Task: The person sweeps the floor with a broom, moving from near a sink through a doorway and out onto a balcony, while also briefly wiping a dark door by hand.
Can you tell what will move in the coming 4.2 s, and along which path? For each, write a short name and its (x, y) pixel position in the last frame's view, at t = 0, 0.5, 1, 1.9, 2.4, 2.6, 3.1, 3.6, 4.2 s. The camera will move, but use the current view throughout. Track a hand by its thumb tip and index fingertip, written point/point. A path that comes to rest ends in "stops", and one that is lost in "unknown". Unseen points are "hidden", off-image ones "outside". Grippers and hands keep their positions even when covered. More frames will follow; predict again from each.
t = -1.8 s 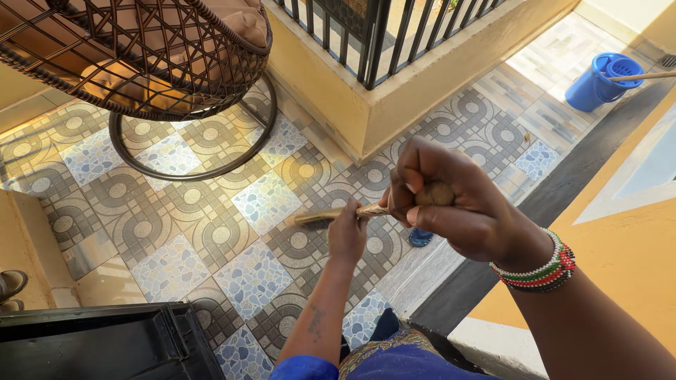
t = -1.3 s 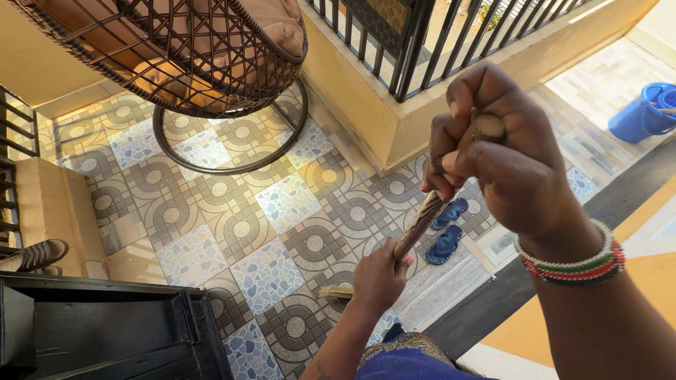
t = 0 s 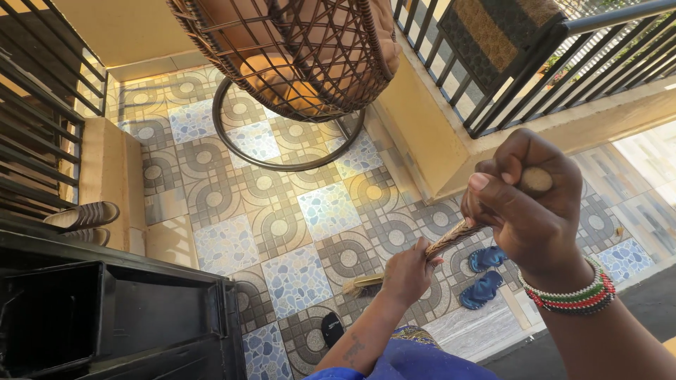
wooden-handled broom: (431, 251) (317, 232) (86, 235) (46, 154) outside outside outside outside outside
black metal door: (116, 311) (116, 311) outside outside outside outside outside outside hidden
left hand: (441, 258)/(423, 251) (344, 238)/(332, 223) (131, 268)/(128, 262) (64, 275)/(57, 261) (41, 278)/(40, 266) (47, 268)/(44, 257) (46, 187)/(48, 180) (34, 100)/(33, 92) (20, 31)/(18, 25)
right hand: (483, 176)/(514, 182) (386, 135)/(412, 176) (144, 155)/(192, 165) outside/(34, 117) outside outside outside outside outside

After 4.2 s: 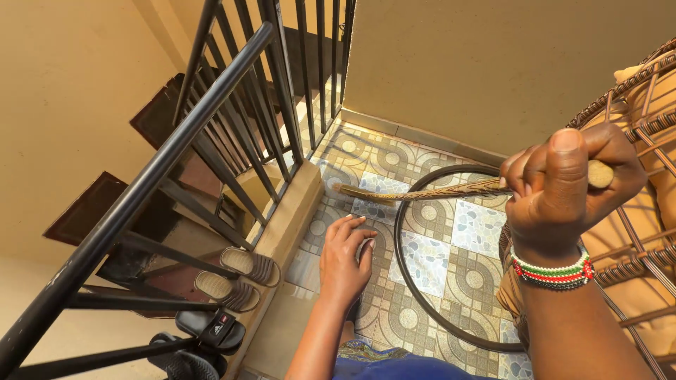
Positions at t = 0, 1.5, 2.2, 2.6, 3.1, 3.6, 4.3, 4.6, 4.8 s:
wooden-handled broom: (428, 194) (411, 92) (360, 105) (372, 102) (403, 95) (415, 108) (417, 88) (403, 105) (395, 136)
left hand: (371, 245)/(374, 237) (425, 125)/(425, 117) (362, 136)/(367, 126) (380, 133)/(380, 122) (417, 131)/(414, 124) (421, 139)/(424, 131) (431, 123)/(420, 129) (415, 138)/(417, 128) (407, 161)/(409, 155)
right hand: (572, 135)/(575, 159) (454, 27)/(463, 50) (367, 109)/(369, 110) (402, 88)/(416, 83) (450, 23)/(473, 35) (409, 105)/(417, 105) (434, 4)/(429, 34) (412, 71)/(413, 83) (399, 118)/(400, 125)

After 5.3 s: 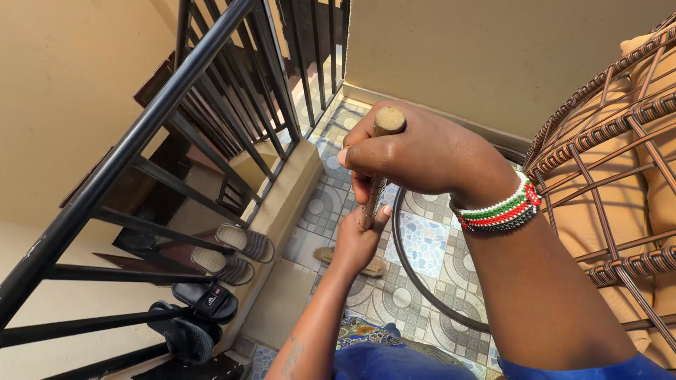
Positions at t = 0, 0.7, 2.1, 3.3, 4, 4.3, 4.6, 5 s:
wooden-handled broom: (369, 209) (302, 255) outside outside (295, 334) (370, 339) outside outside
left hand: (390, 209)/(380, 220) (333, 251)/(333, 237) outside (269, 372)/(261, 365) (340, 289)/(338, 282) (394, 315)/(389, 293) outside/(394, 370) outside
right hand: (340, 160)/(355, 192) (249, 311)/(277, 313) outside outside outside outside outside outside

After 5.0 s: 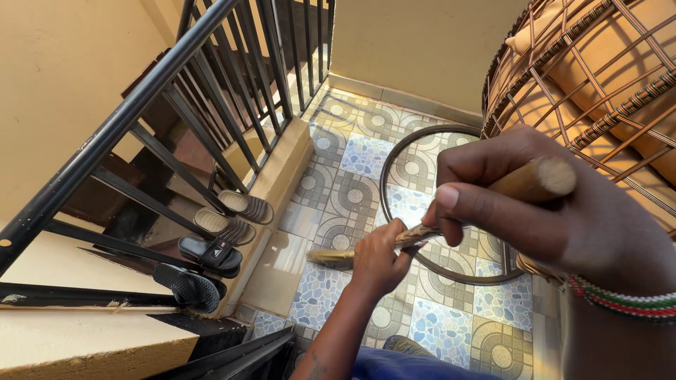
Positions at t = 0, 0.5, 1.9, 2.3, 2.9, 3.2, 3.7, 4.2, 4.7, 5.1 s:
wooden-handled broom: (407, 239) (402, 295) outside outside outside outside outside outside outside outside
left hand: (415, 244)/(402, 239) (404, 281)/(395, 276) outside outside outside outside outside outside outside outside
right hand: (436, 197)/(450, 231) (449, 344)/(450, 347) outside outside outside unknown

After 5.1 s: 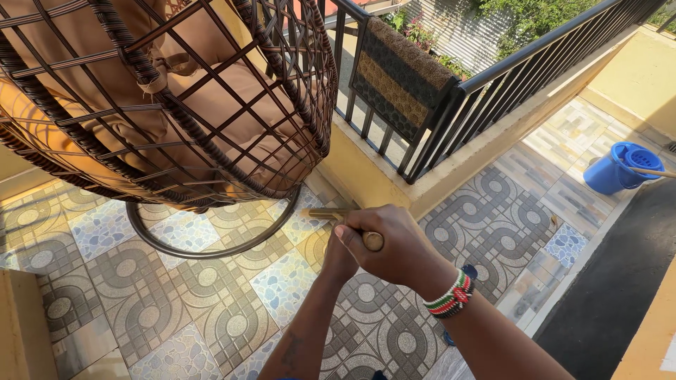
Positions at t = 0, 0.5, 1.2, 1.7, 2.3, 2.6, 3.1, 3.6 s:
wooden-handled broom: (352, 224) (330, 243) (307, 268) (296, 326) (339, 285) (403, 300) (456, 352) (447, 342)
left hand: (371, 230)/(372, 232) (343, 247)/(341, 232) (337, 277)/(332, 265) (311, 323)/(311, 305) (339, 285)/(345, 265) (408, 307)/(410, 288) (460, 359)/(443, 331) (464, 358)/(471, 343)
right hand: (339, 231)/(349, 238) (310, 241)/(325, 251) (279, 306)/(282, 306) (278, 363)/(293, 366) (342, 337)/(366, 345) (416, 339)/(433, 347) (502, 327)/(502, 371) (449, 347)/(453, 354)

